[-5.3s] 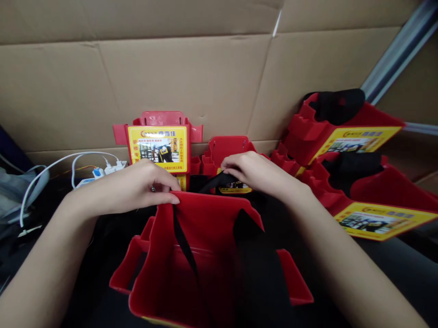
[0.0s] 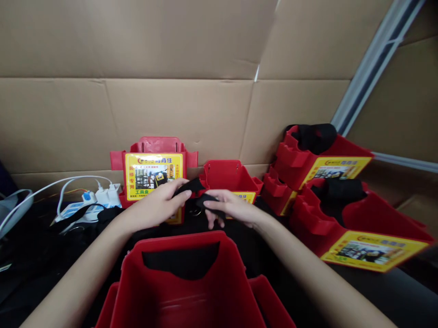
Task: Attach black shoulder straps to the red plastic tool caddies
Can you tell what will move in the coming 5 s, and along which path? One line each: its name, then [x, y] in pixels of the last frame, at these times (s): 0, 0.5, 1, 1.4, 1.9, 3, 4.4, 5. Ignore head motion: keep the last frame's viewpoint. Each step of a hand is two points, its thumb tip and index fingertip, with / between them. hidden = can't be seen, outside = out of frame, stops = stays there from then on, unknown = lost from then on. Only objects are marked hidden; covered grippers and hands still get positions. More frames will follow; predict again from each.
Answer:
black shoulder strap with metal rings: [195, 191] [198, 198] [199, 196] [206, 197] [208, 202] [197, 204] [198, 203] [200, 210]
left hand: [194, 192]/[194, 195] [200, 189]/[197, 183] [203, 198]/[196, 186] [196, 191]/[197, 192] [193, 190]/[193, 192] [191, 191]/[191, 195] [189, 199]/[196, 196] [202, 218]/[203, 200]
right hand: [204, 205]/[200, 208] [204, 212]/[191, 192] [204, 189]/[193, 189] [209, 183]/[204, 188] [211, 180]/[202, 183] [205, 191]/[200, 188] [207, 184]/[207, 191] [206, 187]/[207, 192]

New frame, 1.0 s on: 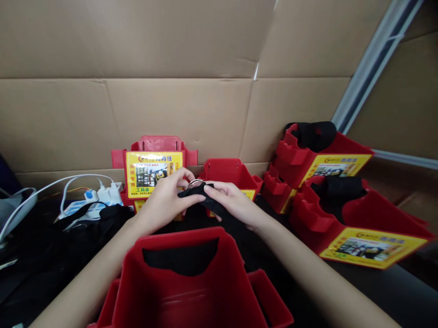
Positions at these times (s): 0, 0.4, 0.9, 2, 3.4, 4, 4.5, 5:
black shoulder strap with metal rings: [198, 193] [206, 194] [207, 199] [196, 201] [198, 200] [200, 207] [209, 194] [211, 190]
left hand: [203, 195]/[196, 184] [196, 188]/[196, 189] [193, 187]/[193, 190] [190, 188]/[191, 192] [189, 197]/[195, 193] [201, 215]/[202, 197] [205, 197]/[200, 192] [206, 199]/[201, 194]
right hand: [203, 186]/[193, 187] [209, 180]/[203, 185] [210, 178]/[202, 180] [205, 189]/[199, 185] [207, 182]/[206, 188] [205, 184]/[207, 189] [231, 163]/[234, 168] [217, 174]/[215, 174]

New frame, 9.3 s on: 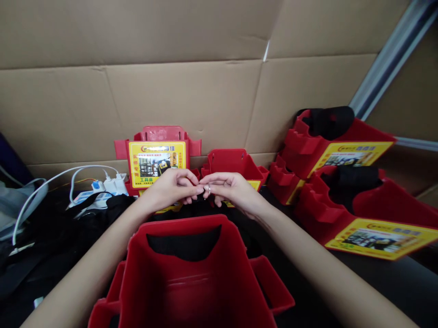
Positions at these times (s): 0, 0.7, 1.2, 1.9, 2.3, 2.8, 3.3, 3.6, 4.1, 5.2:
black shoulder strap with metal rings: [198, 198] [201, 194] [181, 186] [194, 188] [196, 189] [203, 184] [212, 175] [218, 173] [214, 170] [220, 197]
left hand: [203, 190]/[199, 189] [200, 207]/[197, 199] [172, 187]/[180, 178] [198, 182]/[192, 190] [209, 194]/[205, 187] [213, 200]/[210, 179] [204, 195]/[204, 177] [201, 195]/[205, 181] [198, 191]/[202, 181] [202, 203]/[210, 201]
right hand: [205, 187]/[198, 181] [214, 179]/[209, 174] [213, 179]/[209, 175] [208, 182]/[201, 173] [205, 185]/[201, 178] [218, 177]/[217, 171] [249, 155]/[254, 149] [275, 145]/[284, 137] [270, 138]/[267, 135] [278, 137]/[248, 152]

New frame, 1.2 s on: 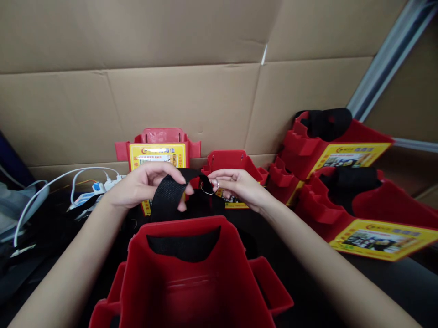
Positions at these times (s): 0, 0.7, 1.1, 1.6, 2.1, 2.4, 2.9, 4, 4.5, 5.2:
black shoulder strap with metal rings: [181, 188] [194, 190] [196, 190] [202, 186] [211, 177] [218, 175] [214, 171] [219, 198] [207, 195] [204, 192]
left hand: [172, 189]/[180, 180] [197, 183]/[192, 191] [209, 195]/[205, 188] [213, 202]/[209, 180] [204, 196]/[204, 178] [200, 197]/[205, 182] [197, 193]/[202, 182] [201, 204]/[210, 202] [198, 200]/[200, 194] [202, 198]/[202, 192]
right hand: [213, 180]/[208, 176] [207, 184]/[201, 174] [205, 186]/[201, 180] [217, 179]/[216, 173] [249, 156]/[253, 150] [273, 147]/[282, 139] [269, 140]/[266, 137] [276, 140]/[247, 155] [208, 196]/[209, 205] [205, 191]/[208, 199]

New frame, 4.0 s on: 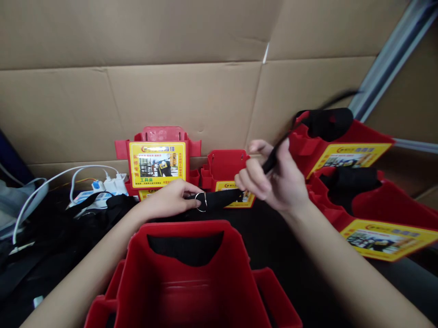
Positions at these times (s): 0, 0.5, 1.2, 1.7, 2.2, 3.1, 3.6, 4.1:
black shoulder strap with metal rings: [219, 197] [207, 194] [204, 191] [206, 189] [213, 183] [212, 190] [209, 190] [212, 193]
left hand: [201, 203]/[210, 201] [197, 199]/[200, 193] [202, 197]/[202, 191] [198, 192]/[200, 188] [213, 196]/[203, 189] [205, 193]/[205, 200] [194, 191]/[193, 185] [205, 192]/[199, 196]
right hand: [277, 139]/[247, 153] [208, 195]/[208, 204] [205, 190]/[207, 198] [205, 194]/[205, 198] [212, 179]/[209, 187] [215, 182]/[217, 195] [212, 185]/[212, 195] [208, 191]/[203, 175]

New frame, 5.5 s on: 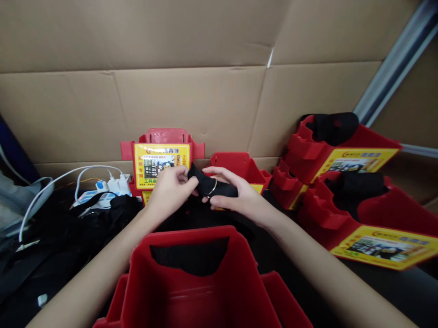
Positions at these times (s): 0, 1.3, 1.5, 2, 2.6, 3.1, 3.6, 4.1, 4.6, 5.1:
red plastic tool caddy: [193, 285] [193, 285] [193, 285] [193, 285] [193, 285] [193, 285] [193, 285] [193, 285] [193, 285] [204, 282]
black shoulder strap with metal rings: [211, 189] [215, 190] [215, 192] [209, 193] [209, 196] [214, 197] [212, 199] [215, 191] [147, 156] [205, 221]
left hand: [196, 180]/[194, 181] [209, 194]/[198, 185] [213, 198]/[201, 191] [203, 193]/[196, 191] [201, 199]/[194, 194] [212, 198]/[201, 198] [208, 201]/[194, 203] [215, 205]/[218, 197] [144, 129]/[133, 123] [211, 210]/[204, 205]
right hand: [210, 192]/[204, 172] [215, 197]/[211, 182] [215, 200]/[211, 185] [213, 196]/[217, 187] [213, 196]/[212, 193] [210, 202]/[204, 194] [210, 200]/[204, 192] [219, 177]/[211, 163] [214, 221]/[194, 191] [211, 198]/[203, 198]

